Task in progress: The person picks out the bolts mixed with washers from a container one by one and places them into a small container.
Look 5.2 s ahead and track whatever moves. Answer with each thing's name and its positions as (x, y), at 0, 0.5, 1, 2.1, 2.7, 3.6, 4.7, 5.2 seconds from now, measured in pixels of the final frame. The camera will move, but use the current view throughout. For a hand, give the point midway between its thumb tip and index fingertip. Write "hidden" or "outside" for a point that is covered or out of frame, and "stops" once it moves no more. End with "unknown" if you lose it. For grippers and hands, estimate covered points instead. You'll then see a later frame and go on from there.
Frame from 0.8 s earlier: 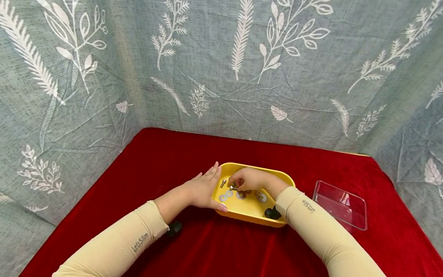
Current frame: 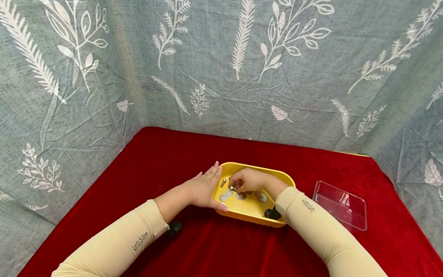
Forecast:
thick silver bolt: (233, 188) (234, 187) (234, 180) (252, 168) (278, 163) (329, 170) (339, 184) (323, 201)
right hand: (224, 189) (226, 187) (226, 181) (244, 170) (267, 164) (317, 172) (328, 187) (327, 186)

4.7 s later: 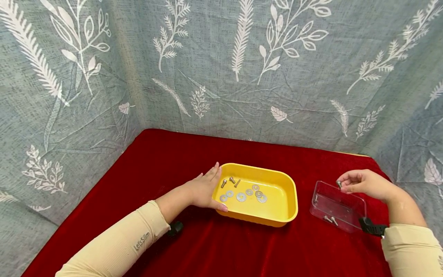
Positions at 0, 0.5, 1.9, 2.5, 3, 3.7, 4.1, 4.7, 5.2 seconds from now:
thick silver bolt: (339, 184) (322, 201) stops
right hand: (328, 186) (327, 186) (266, 167) (240, 174) (234, 182) (232, 185) (230, 184) (224, 184) (220, 185)

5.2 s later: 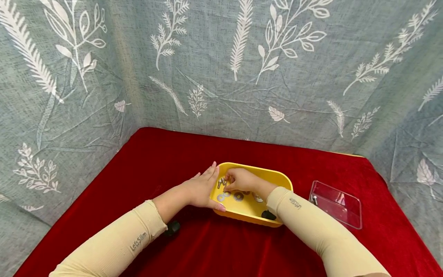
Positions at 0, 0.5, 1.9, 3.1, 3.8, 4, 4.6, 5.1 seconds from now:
thin silver bolt: hidden hidden (231, 185) (247, 168) (286, 161) (301, 162) (330, 177) (338, 183)
right hand: (217, 184) (218, 187) (222, 187) (237, 168) (274, 161) (290, 163) (317, 177) (325, 183)

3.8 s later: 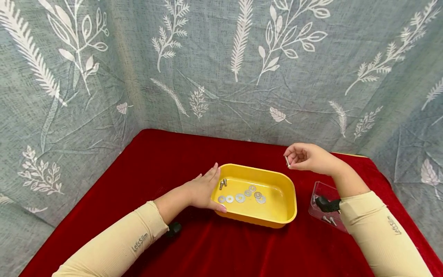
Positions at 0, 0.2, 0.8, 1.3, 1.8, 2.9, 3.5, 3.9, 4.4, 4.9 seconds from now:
thin silver bolt: (287, 162) (303, 163) (332, 178) (340, 184) (343, 191) (319, 201) stops
right hand: (275, 162) (291, 164) (319, 178) (327, 184) (331, 191) (325, 183) (305, 169) (285, 162) (259, 158) (238, 165)

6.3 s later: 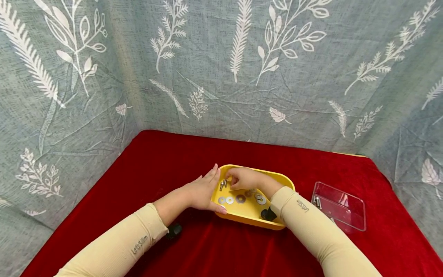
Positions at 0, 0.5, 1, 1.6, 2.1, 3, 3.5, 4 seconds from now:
silver hex bolt: (226, 184) (226, 184) (226, 183) (228, 185) (231, 181) (244, 172) (259, 166) (287, 165)
right hand: (219, 183) (218, 184) (217, 184) (220, 186) (223, 181) (235, 174) (250, 168) (276, 167)

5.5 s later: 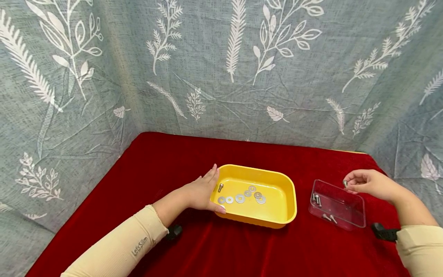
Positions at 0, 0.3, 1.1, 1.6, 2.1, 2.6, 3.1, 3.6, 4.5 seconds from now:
silver hex bolt: (345, 184) (346, 185) (321, 202) stops
right hand: (334, 185) (334, 185) (317, 173) (287, 163) (256, 161) (233, 167) (221, 178) (218, 185) (213, 188)

